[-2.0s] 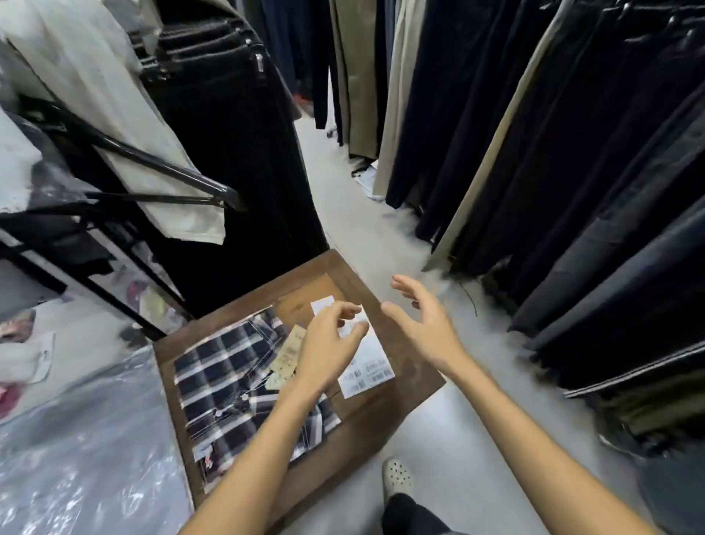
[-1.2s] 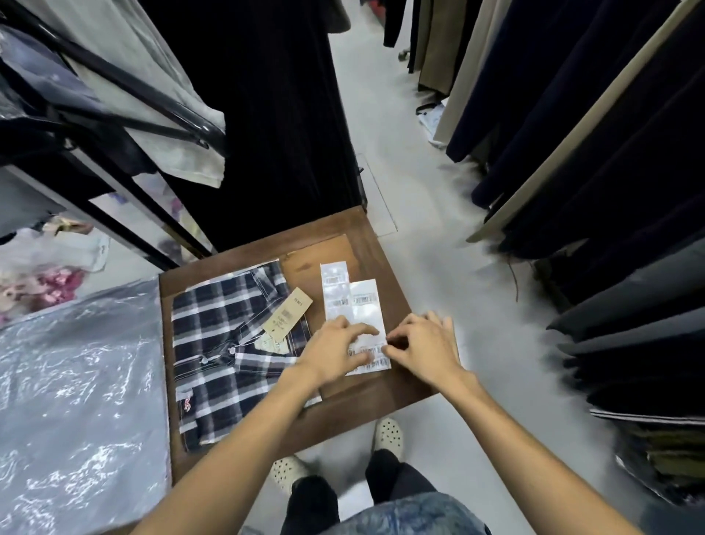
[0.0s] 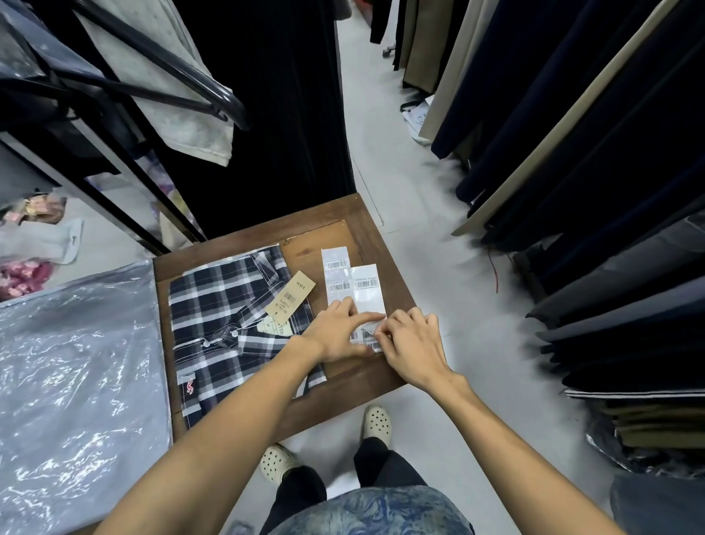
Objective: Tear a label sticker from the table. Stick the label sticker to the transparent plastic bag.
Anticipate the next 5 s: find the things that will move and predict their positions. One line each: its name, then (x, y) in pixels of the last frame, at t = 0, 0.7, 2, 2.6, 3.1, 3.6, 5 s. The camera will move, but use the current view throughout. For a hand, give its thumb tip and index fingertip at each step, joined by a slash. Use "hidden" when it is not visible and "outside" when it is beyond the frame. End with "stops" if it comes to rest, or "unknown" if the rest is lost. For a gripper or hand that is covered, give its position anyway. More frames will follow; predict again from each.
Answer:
small white barcode label sticker: (374, 346) (353, 304) outside outside outside outside outside
left hand: (374, 349)/(381, 314) (351, 308)/(348, 283) outside outside outside outside outside
right hand: (381, 329)/(382, 332) (366, 298)/(362, 307) outside outside outside outside outside

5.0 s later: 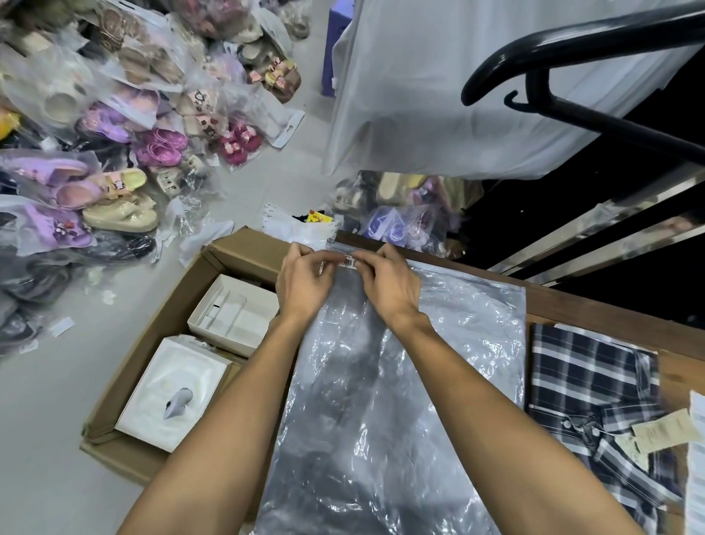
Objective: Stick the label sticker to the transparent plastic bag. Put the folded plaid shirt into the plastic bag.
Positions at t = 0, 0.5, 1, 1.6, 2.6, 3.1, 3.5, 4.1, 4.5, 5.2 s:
small white barcode label sticker: (347, 261) (350, 265) (341, 262) (355, 268) (573, 344) stops
transparent plastic bag: (391, 408) (391, 408) (391, 408) (391, 408) (397, 403) (370, 401) (362, 362) (381, 374) (382, 377) (382, 382)
folded plaid shirt: (598, 421) (598, 421) (598, 421) (598, 421) (598, 421) (598, 421) (598, 421) (598, 421) (598, 421) (584, 446)
left hand: (332, 262)/(343, 256) (338, 261)/(342, 253) (343, 256)/(339, 254) (340, 255)/(336, 254) (502, 396)/(484, 354) (463, 432)/(476, 381) (400, 442)/(447, 411) (469, 439)/(483, 379) (495, 421)/(480, 384) (507, 411)/(493, 421)
right hand: (357, 261)/(353, 252) (366, 269)/(366, 262) (344, 265)/(342, 256) (367, 268)/(366, 264) (553, 402)/(540, 388) (556, 448)/(557, 400) (554, 449)/(555, 400) (557, 469)/(555, 407) (563, 481)/(549, 399) (553, 461)/(550, 398)

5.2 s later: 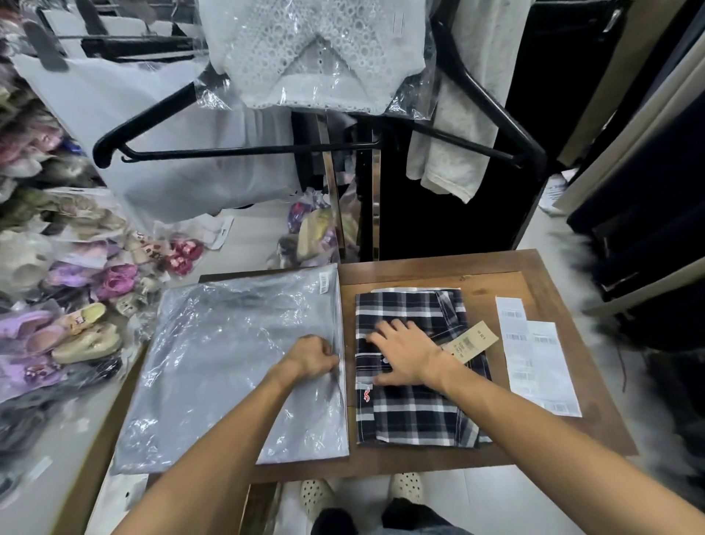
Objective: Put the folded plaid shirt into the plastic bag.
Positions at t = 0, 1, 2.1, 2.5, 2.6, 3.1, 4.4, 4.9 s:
folded plaid shirt: (419, 367) (413, 362) (407, 352) (398, 348) (394, 349) (386, 354) (345, 361) (343, 365)
left hand: (338, 357)/(328, 368) (315, 359)/(311, 366) (320, 353)/(313, 367) (323, 357)/(319, 370) (323, 356)/(318, 370) (326, 354)/(319, 367) (345, 359)/(341, 371) (344, 355)/(335, 368)
right hand: (375, 380)/(370, 336) (354, 335)/(349, 339) (334, 390)/(355, 380) (327, 347)/(325, 346) (326, 348)/(322, 344) (330, 380)/(324, 357) (362, 349)/(378, 320) (374, 335)/(375, 320)

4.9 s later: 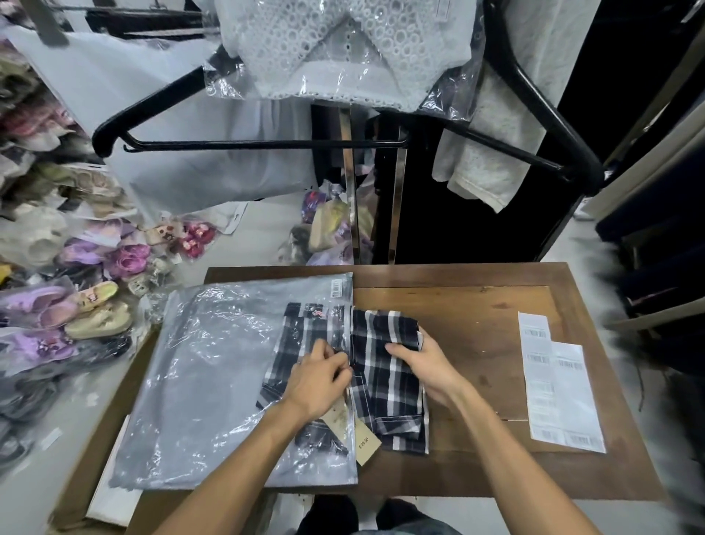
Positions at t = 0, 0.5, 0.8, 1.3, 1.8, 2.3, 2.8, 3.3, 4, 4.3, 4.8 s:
transparent plastic bag: (242, 381) (248, 377) (253, 379) (254, 380) (257, 379) (256, 378) (270, 380) (269, 379) (269, 369) (269, 372) (273, 374)
folded plaid shirt: (350, 375) (328, 377) (324, 375) (297, 377) (275, 375) (230, 383) (246, 372) stops
left hand: (352, 366)/(342, 378) (353, 368)/(345, 383) (360, 372)/(349, 385) (364, 373)/(355, 382) (364, 374)/(356, 382) (363, 387)/(353, 387) (382, 380)/(379, 380) (365, 301)/(373, 280) (374, 297)/(379, 278) (377, 300)/(379, 278) (375, 340)/(378, 317)
right hand: (386, 347)/(387, 330) (387, 339)/(396, 335) (390, 348)/(394, 348) (373, 381)/(374, 367) (391, 319)/(350, 347) (357, 313)/(322, 346) (401, 288)/(388, 300) (377, 280)/(376, 291) (378, 304)/(379, 315) (381, 328)/(378, 336) (383, 333)/(383, 340)

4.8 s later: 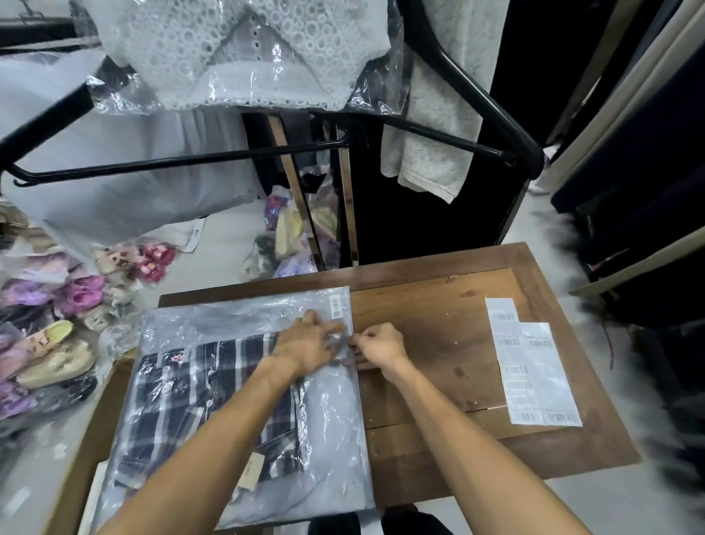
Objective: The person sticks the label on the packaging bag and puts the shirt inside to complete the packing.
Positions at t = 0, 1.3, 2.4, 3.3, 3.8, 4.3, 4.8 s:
transparent plastic bag: (240, 403) (228, 401) (236, 394) (255, 385) (268, 386) (330, 447) (349, 452)
folded plaid shirt: (211, 414) (211, 414) (211, 414) (211, 414) (233, 400) (335, 480) (349, 488)
left hand: (345, 348)/(346, 324) (354, 404)/(344, 332) (368, 442)/(370, 355) (372, 398)/(369, 352) (326, 366)/(330, 340) (350, 414)/(345, 384) (341, 457)/(325, 395)
right hand: (353, 340)/(354, 347) (358, 405)/(357, 411) (370, 421)/(375, 431) (377, 464)/(397, 442) (324, 430)/(335, 399) (376, 386)/(401, 358) (380, 432)/(398, 396)

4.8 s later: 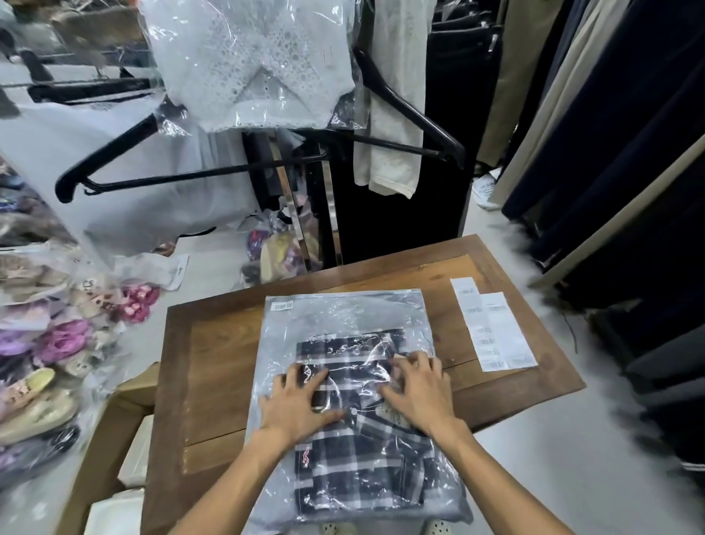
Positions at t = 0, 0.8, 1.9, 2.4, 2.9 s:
transparent plastic bag: (352, 403) (341, 381) (352, 356) (343, 288) (343, 288)
folded plaid shirt: (356, 421) (350, 390) (358, 369) (347, 305) (347, 305)
left hand: (346, 409)/(326, 367) (342, 391)/(319, 351) (336, 338)/(319, 330) (303, 96)/(313, 151) outside
right hand: (376, 385)/(388, 359) (372, 373)/(381, 340) (365, 325)/(381, 321) (333, 63)/(342, 125) outside

